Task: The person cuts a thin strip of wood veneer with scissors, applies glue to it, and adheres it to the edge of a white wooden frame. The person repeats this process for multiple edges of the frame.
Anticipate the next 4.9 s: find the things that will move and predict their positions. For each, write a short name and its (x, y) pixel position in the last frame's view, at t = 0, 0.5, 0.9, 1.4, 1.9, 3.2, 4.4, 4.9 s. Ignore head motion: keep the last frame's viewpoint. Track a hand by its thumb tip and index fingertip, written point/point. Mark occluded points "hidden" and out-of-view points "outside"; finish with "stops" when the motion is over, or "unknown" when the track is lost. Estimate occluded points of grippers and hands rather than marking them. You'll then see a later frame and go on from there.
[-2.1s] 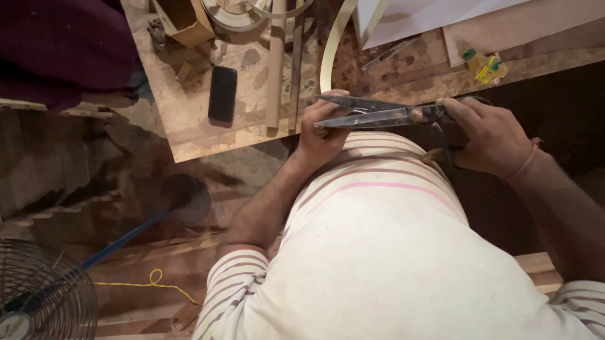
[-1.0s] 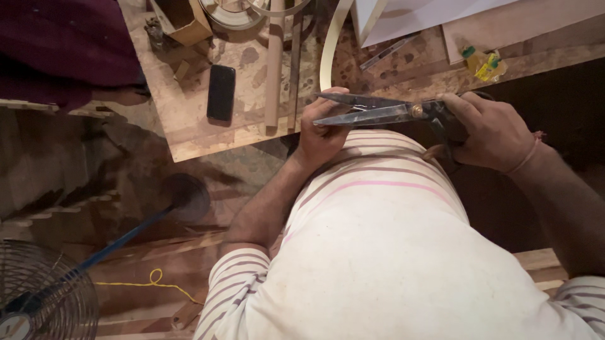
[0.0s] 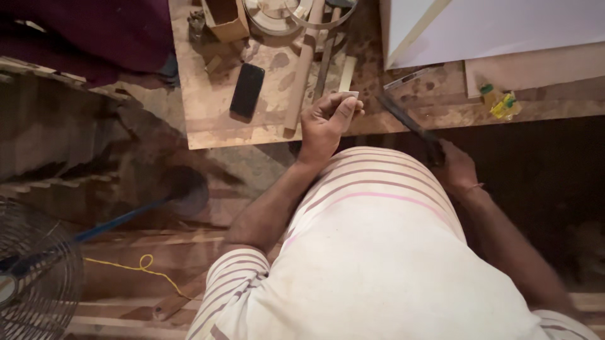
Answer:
large metal scissors: (416, 127) (409, 104) (400, 82) (343, 79) stops
thin pale veneer strip: (347, 74) (346, 118) (336, 112) (357, 143) (363, 133) (342, 133) (416, 151) (419, 138)
metal utility knife: (408, 77) (408, 77) (408, 77) (408, 77) (440, 129) (442, 156) (493, 137) (458, 140)
left hand: (350, 105)/(354, 99) (320, 122)/(326, 110) (329, 140)/(335, 127) (348, 140)/(351, 139) (364, 137)/(360, 142) (420, 124)/(423, 118) (418, 134)/(417, 136) (403, 144)/(397, 146)
right hand: (422, 165)/(432, 149) (387, 142)/(395, 128) (364, 123)/(375, 117) (400, 90)/(399, 91) (412, 154)/(412, 151) (423, 180)/(432, 173) (437, 155)/(433, 150) (410, 151)/(407, 152)

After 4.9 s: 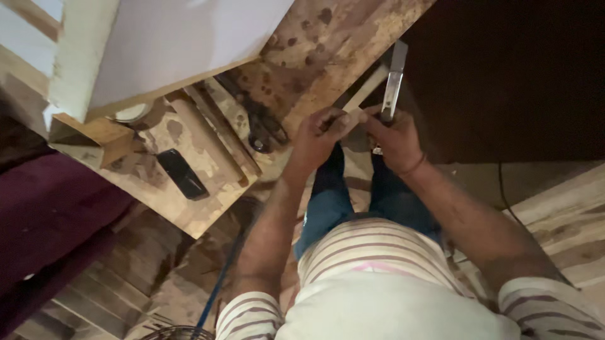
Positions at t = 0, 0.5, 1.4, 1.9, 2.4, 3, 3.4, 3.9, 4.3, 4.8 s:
thin pale veneer strip: (364, 94) (327, 100) (331, 97) (330, 97) (331, 96) (332, 97) (331, 97) (331, 96) (333, 95) (337, 96)
metal utility knife: (392, 87) (359, 104) (322, 99) (321, 99) (324, 101) (327, 99) (323, 101) (324, 100) (325, 100) (350, 114)
left hand: (348, 117)/(348, 118) (322, 102)/(318, 93) (325, 99)/(314, 100) (324, 100)/(315, 101) (326, 99)/(317, 103) (327, 99)/(318, 104) (329, 98)/(319, 101) stops
right hand: (363, 115)/(363, 116) (380, 117)/(377, 112) (363, 118)/(351, 100) (358, 119)/(349, 99) (362, 125)/(348, 101) (359, 123)/(352, 99) (356, 123)/(351, 102) (359, 124)/(350, 101) (360, 122)/(351, 102) (382, 143)/(374, 119)

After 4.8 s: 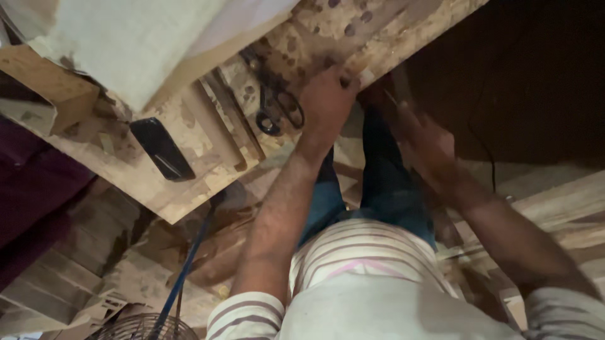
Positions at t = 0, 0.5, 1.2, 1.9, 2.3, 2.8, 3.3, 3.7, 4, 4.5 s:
metal utility knife: (393, 99) (392, 76) (382, 79) (381, 78) (381, 78) (381, 81) (381, 80) (383, 82) stops
right hand: (402, 135)/(400, 108) (397, 103)/(403, 77) (393, 108)/(390, 80) (389, 110)/(386, 82) (386, 108)/(385, 82) (386, 113)/(386, 85) (390, 114)/(386, 87) (393, 121)/(389, 90) stops

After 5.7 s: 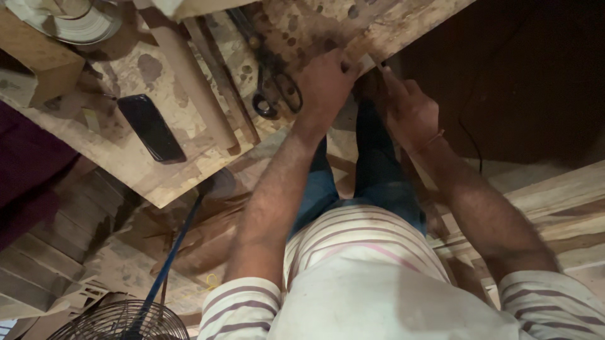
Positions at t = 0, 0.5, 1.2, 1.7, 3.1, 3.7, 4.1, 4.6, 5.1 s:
thin pale veneer strip: (366, 63) (366, 64) (368, 64) (367, 63) (361, 108) (301, 173) (295, 191) (230, 189) (255, 188)
metal utility knife: (380, 65) (383, 65) (384, 69) (384, 68) (423, 73) (348, 61) (300, 54) stops
left hand: (360, 64)/(347, 68) (360, 64)/(349, 66) (362, 65)/(346, 61) (362, 64)/(352, 66) (349, 96)/(343, 96) (305, 173)/(298, 170) (266, 194)/(251, 178) (204, 189)/(189, 167) (221, 181)/(231, 164)
right hand: (394, 100)/(387, 69) (387, 100)/(388, 69) (394, 100)/(388, 72) (394, 101)/(389, 74) (431, 89)/(430, 68) (322, 77)/(317, 68) (298, 172)/(294, 166) (250, 170)/(247, 167) (266, 173)/(261, 170)

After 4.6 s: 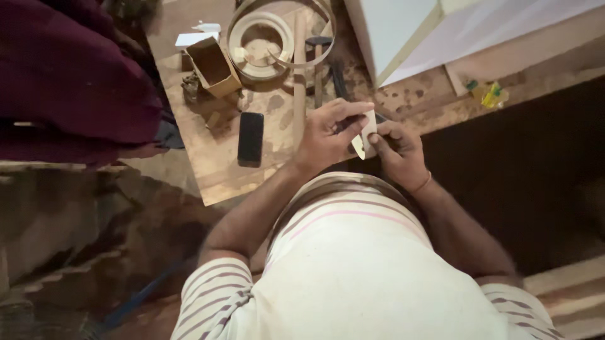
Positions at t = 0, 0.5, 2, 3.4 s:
thin pale veneer strip: (365, 140) (380, 143) (383, 145) outside
left hand: (365, 124)/(369, 106) (372, 126)/(380, 118) (360, 115)/(357, 128) outside
right hand: (373, 137)/(370, 137) (383, 140)/(381, 138) (392, 135)/(389, 133) outside

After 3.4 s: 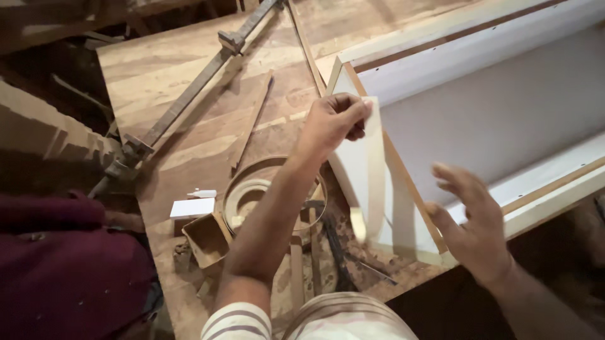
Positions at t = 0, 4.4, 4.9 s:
thin pale veneer strip: (374, 175) (410, 169) (412, 178)
right hand: (424, 206)/(439, 168) (424, 217)/(417, 189) (440, 243)/(429, 224)

